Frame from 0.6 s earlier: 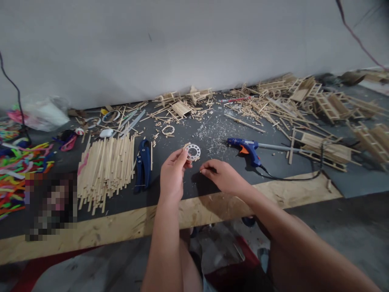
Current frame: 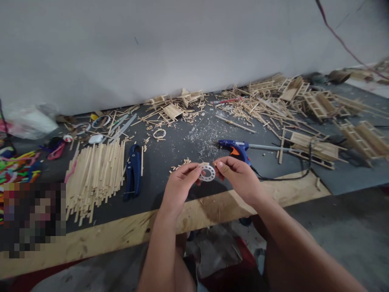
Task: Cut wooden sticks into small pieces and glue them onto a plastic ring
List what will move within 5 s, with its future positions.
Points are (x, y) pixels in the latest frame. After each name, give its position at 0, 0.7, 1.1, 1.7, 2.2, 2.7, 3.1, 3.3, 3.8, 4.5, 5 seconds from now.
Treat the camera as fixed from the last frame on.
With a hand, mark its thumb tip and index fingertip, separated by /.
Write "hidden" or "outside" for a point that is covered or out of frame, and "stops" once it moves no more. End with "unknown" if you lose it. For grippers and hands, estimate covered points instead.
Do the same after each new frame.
white perforated plastic ring: (207, 173) (213, 173) (210, 166) (210, 169) (213, 172) (214, 174) (214, 174) (212, 171) (209, 169) (210, 169) (212, 171)
left hand: (201, 169)/(204, 166) (206, 170)/(209, 168) (205, 167)/(207, 162) (206, 166)/(208, 161) (210, 168)/(213, 166) (211, 168)/(215, 168) (210, 168)/(214, 168) (208, 166)/(211, 165) (203, 165)/(206, 161) (204, 165)/(207, 162) (206, 166)/(210, 163)
right hand: (219, 163)/(214, 168) (221, 162)/(221, 172) (225, 158)/(223, 166) (219, 162)/(218, 168) (219, 162)/(219, 171) (220, 162)/(219, 171) (218, 164)/(217, 170) (221, 160)/(216, 163) (225, 160)/(220, 160) (225, 164)/(225, 164) (226, 163)/(221, 167)

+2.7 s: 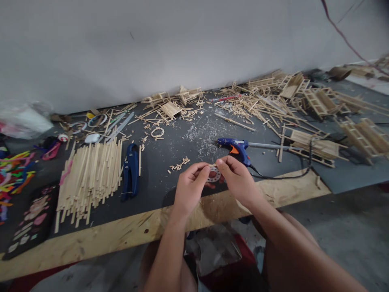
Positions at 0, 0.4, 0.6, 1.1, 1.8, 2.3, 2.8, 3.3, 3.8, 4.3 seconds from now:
left hand: (210, 168)/(213, 167) (209, 167)/(212, 167) (206, 166)/(210, 165) (202, 164)/(205, 160) (203, 165)/(206, 161) (205, 165)/(208, 163) (210, 167)/(213, 165) stops
right hand: (218, 161)/(218, 171) (217, 163)/(216, 170) (220, 159)/(215, 163) (224, 159)/(219, 160) (225, 163)/(224, 164) (225, 162)/(220, 166) (218, 164)/(217, 169) stops

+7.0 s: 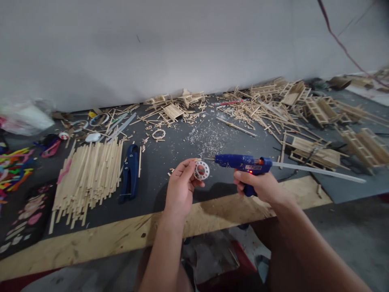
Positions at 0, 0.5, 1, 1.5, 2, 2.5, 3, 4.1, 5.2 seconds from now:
white perforated plastic ring: (201, 170) (202, 171) (202, 171) (202, 171) (196, 169) (178, 161) (171, 155) (175, 160) (209, 178)
blue hot glue gun: (244, 165) (242, 166) (242, 166) (242, 166) (244, 153) (237, 153) stops
left hand: (195, 163)/(197, 162) (196, 163)/(198, 162) (196, 163)/(198, 162) (196, 163)/(198, 162) (190, 162)/(192, 160) (172, 157)/(173, 156) (166, 152)/(166, 150) (169, 155)/(171, 154) (203, 170)/(204, 167)
right hand: (233, 173)/(237, 181) (231, 176)/(239, 184) (230, 176)/(242, 185) (230, 176)/(242, 185) (236, 158)/(240, 166) (263, 147)/(263, 145) (197, 176)/(191, 169) (190, 173)/(190, 173) (220, 169)/(218, 171)

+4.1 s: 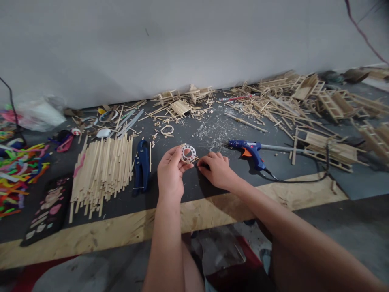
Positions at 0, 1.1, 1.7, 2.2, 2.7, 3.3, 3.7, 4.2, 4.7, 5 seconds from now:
white perforated plastic ring: (187, 153) (222, 171) (225, 174) (226, 174) (226, 173) (227, 173) (225, 167) (229, 166) (231, 168) (232, 168)
left hand: (182, 149)/(182, 148) (217, 163)/(217, 161) (220, 165)/(221, 164) (222, 166)/(222, 165) (222, 165)/(223, 164) (223, 166)/(223, 164) (219, 162)/(219, 160) (225, 162)/(223, 160) (228, 163)/(226, 161) (228, 162)/(226, 160)
right hand: (201, 167)/(199, 168) (233, 163)/(230, 164) (234, 165)/(231, 168) (235, 166)/(232, 168) (235, 165)/(232, 167) (234, 164)/(231, 166) (234, 167)/(230, 159) (235, 165)/(231, 160) (237, 160)/(235, 165) (238, 160)/(235, 165)

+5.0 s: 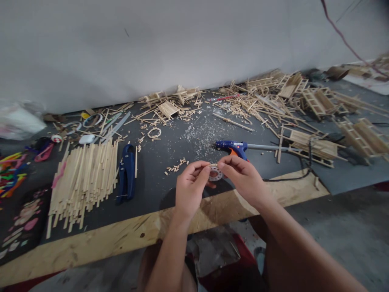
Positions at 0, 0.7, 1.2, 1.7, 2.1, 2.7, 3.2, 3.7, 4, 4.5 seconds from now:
white perforated plastic ring: (215, 172) (213, 169) (215, 168) (217, 168) (217, 167) (206, 166) (205, 166) (204, 165) (208, 165) (220, 170)
blue hot glue gun: (234, 148) (234, 148) (234, 148) (234, 148) (234, 148) (234, 148) (249, 149) (246, 159) (248, 154) (245, 152)
left hand: (210, 167)/(209, 164) (209, 167)/(208, 164) (210, 166)/(208, 164) (210, 166)/(211, 164) (211, 165)/(211, 163) (199, 161)/(198, 160) (198, 161)/(198, 161) (198, 159)/(199, 159) (202, 159)/(200, 159) (215, 165)/(213, 163)
right hand: (220, 164)/(218, 168) (218, 168)/(217, 167) (219, 167)/(218, 166) (221, 167)/(219, 159) (221, 167)/(218, 161) (243, 155)/(245, 154) (238, 161)/(235, 156) (232, 169)/(236, 174) (232, 166)/(235, 166) (229, 161)/(232, 159)

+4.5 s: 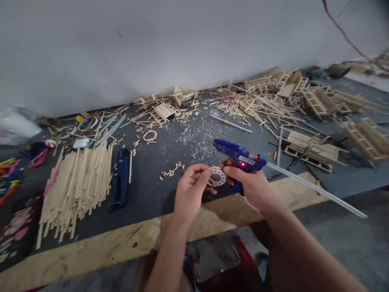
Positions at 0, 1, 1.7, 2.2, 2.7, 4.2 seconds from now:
white perforated plastic ring: (216, 177) (217, 179) (199, 171) (197, 171) (197, 170) (195, 169)
blue hot glue gun: (241, 159) (241, 159) (241, 166) (239, 168) (238, 168) (235, 151)
left hand: (209, 172)/(208, 170) (213, 172)/(211, 170) (193, 166)/(195, 165) (191, 166)/(194, 165) (190, 165)/(195, 164) (189, 168)/(188, 168)
right hand: (225, 168)/(228, 165) (224, 168)/(226, 166) (225, 175)/(229, 181) (223, 177)/(228, 183) (223, 178)/(229, 183) (251, 145)/(255, 153)

